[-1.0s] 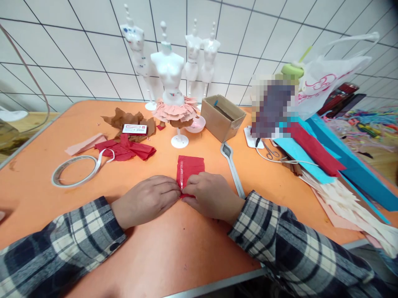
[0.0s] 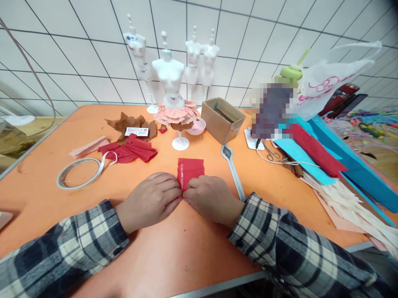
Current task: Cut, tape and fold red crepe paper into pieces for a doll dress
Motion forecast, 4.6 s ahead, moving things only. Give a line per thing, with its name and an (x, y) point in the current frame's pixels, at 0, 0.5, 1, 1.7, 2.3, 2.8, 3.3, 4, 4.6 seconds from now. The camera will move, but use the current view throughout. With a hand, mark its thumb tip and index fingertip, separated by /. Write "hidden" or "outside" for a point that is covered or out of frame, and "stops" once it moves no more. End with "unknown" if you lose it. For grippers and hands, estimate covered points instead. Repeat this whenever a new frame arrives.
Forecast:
red crepe paper piece: (189, 172) (190, 173) (192, 174) (190, 176) (191, 175) (185, 185) (182, 191) (176, 195) (174, 201)
left hand: (181, 197)/(181, 197) (181, 199)/(182, 199) (180, 199)/(182, 200) (179, 201)/(181, 196) (180, 199)/(180, 192) (181, 188)/(179, 183) (178, 177)/(178, 180) (180, 181)/(182, 179) (185, 186)/(185, 189)
right hand: (186, 198)/(193, 201) (187, 189)/(188, 191) (185, 192)/(188, 195) (183, 202)/(188, 197) (186, 195)/(189, 198) (179, 191)/(182, 189) (180, 192)/(184, 177) (186, 189)/(183, 179) (187, 196)/(191, 176)

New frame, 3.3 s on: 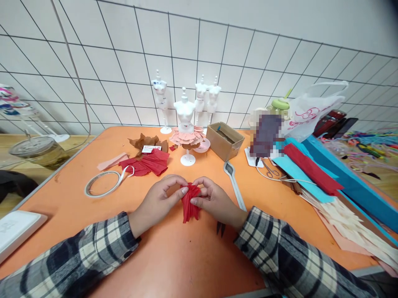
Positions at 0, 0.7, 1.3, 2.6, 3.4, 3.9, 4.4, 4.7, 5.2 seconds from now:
red crepe paper piece: (190, 201) (186, 204) (183, 210) (185, 208) (186, 209) (188, 202) (191, 200) (192, 202) (192, 204)
left hand: (188, 188)/(187, 191) (189, 192)/(190, 191) (193, 196)/(192, 199) (190, 195)/(189, 197) (192, 195)/(191, 196) (185, 199)/(192, 200) (183, 200)/(190, 199) (184, 204)/(189, 203) (182, 209)/(188, 210)
right hand: (189, 201)/(192, 189) (194, 199)/(191, 191) (195, 205)/(198, 189) (193, 198)/(193, 188) (194, 195)/(194, 195) (197, 200)/(194, 195) (198, 204)/(198, 205) (198, 207)/(195, 202) (197, 212)/(197, 216)

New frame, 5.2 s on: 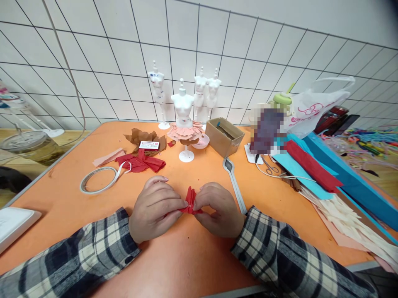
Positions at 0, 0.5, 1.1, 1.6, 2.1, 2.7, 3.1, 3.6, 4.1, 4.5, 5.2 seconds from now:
red crepe paper piece: (190, 201) (190, 202) (190, 196) (188, 196) (186, 197) (187, 197) (187, 200) (191, 198) (189, 198) (190, 192) (190, 196)
left hand: (180, 206)/(186, 207) (179, 203)/(184, 204) (181, 199)/(186, 199) (183, 198)/(190, 193) (182, 195)/(187, 182) (182, 195)/(186, 195) (183, 197)/(189, 197) (183, 199)/(191, 198) (183, 198)/(190, 195) (181, 194)/(188, 192) (180, 197)/(187, 197)
right hand: (195, 209)/(195, 213) (193, 210)/(195, 212) (195, 201)/(194, 185) (196, 195)/(194, 191) (193, 198)/(192, 197) (192, 197)/(190, 195) (192, 199)/(190, 199) (194, 198)/(192, 197) (195, 199)/(193, 201) stops

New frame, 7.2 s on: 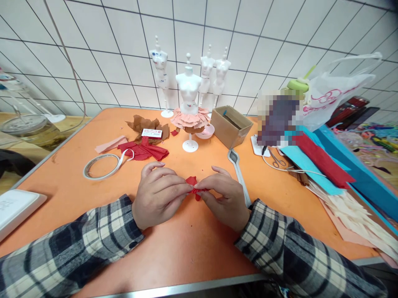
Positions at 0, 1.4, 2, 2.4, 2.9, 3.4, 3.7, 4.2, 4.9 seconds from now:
red crepe paper piece: (194, 187) (194, 184) (195, 184) (193, 189) (192, 199) (193, 199) (192, 197) (194, 191) (191, 181)
left hand: (183, 190)/(192, 189) (186, 187)/(192, 187) (185, 186)/(193, 185) (186, 186)/(189, 186) (188, 188)/(189, 192) (187, 190)/(189, 191) (190, 187)/(191, 190) (192, 186)/(195, 180) (185, 186)/(191, 186)
right hand: (199, 189)/(196, 191) (197, 188)/(195, 190) (197, 194)/(193, 182) (195, 195)/(195, 179) (199, 195)/(200, 174) (202, 192)/(193, 183) (198, 190)/(198, 188) (200, 184)/(201, 185) (203, 187)/(199, 187)

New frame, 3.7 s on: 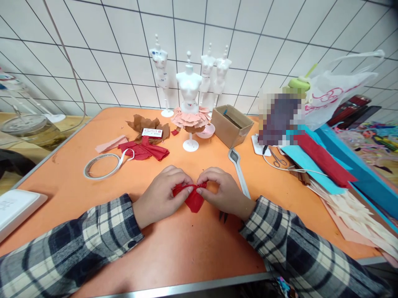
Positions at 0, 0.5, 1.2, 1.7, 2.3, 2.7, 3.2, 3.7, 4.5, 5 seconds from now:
red crepe paper piece: (193, 197) (194, 191) (192, 180) (191, 182) (190, 183) (194, 191) (192, 189) (194, 187) (194, 190) (195, 195)
left hand: (190, 187)/(191, 189) (193, 186)/(195, 180) (186, 185)/(192, 185) (185, 189)/(193, 190) (187, 191)/(193, 192) (186, 193)/(192, 193) (186, 193)/(193, 196) (190, 190)/(194, 191) stops
right hand: (198, 190)/(198, 187) (200, 184)/(202, 185) (204, 186)/(199, 187) (204, 185)/(201, 187) (202, 191)/(198, 194) (204, 191)/(201, 193) (206, 192)/(198, 196) (205, 190)/(198, 193) (200, 189)/(198, 191) (204, 191)/(198, 193)

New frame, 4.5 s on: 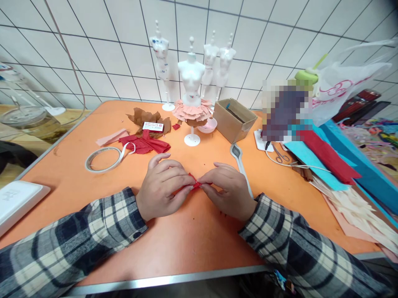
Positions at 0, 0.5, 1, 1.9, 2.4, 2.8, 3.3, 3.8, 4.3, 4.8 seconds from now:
red crepe paper piece: (195, 184) (197, 189) (196, 190) (188, 183) (189, 178) (195, 180) (198, 181) stops
left hand: (191, 183)/(194, 184) (193, 182)/(194, 184) (192, 182)/(195, 182) (195, 183)/(197, 182) (198, 185)/(198, 172) (192, 177)/(195, 180) (190, 178)/(194, 180) (189, 180)/(194, 182) (189, 182)/(194, 183) (187, 181)/(197, 185)

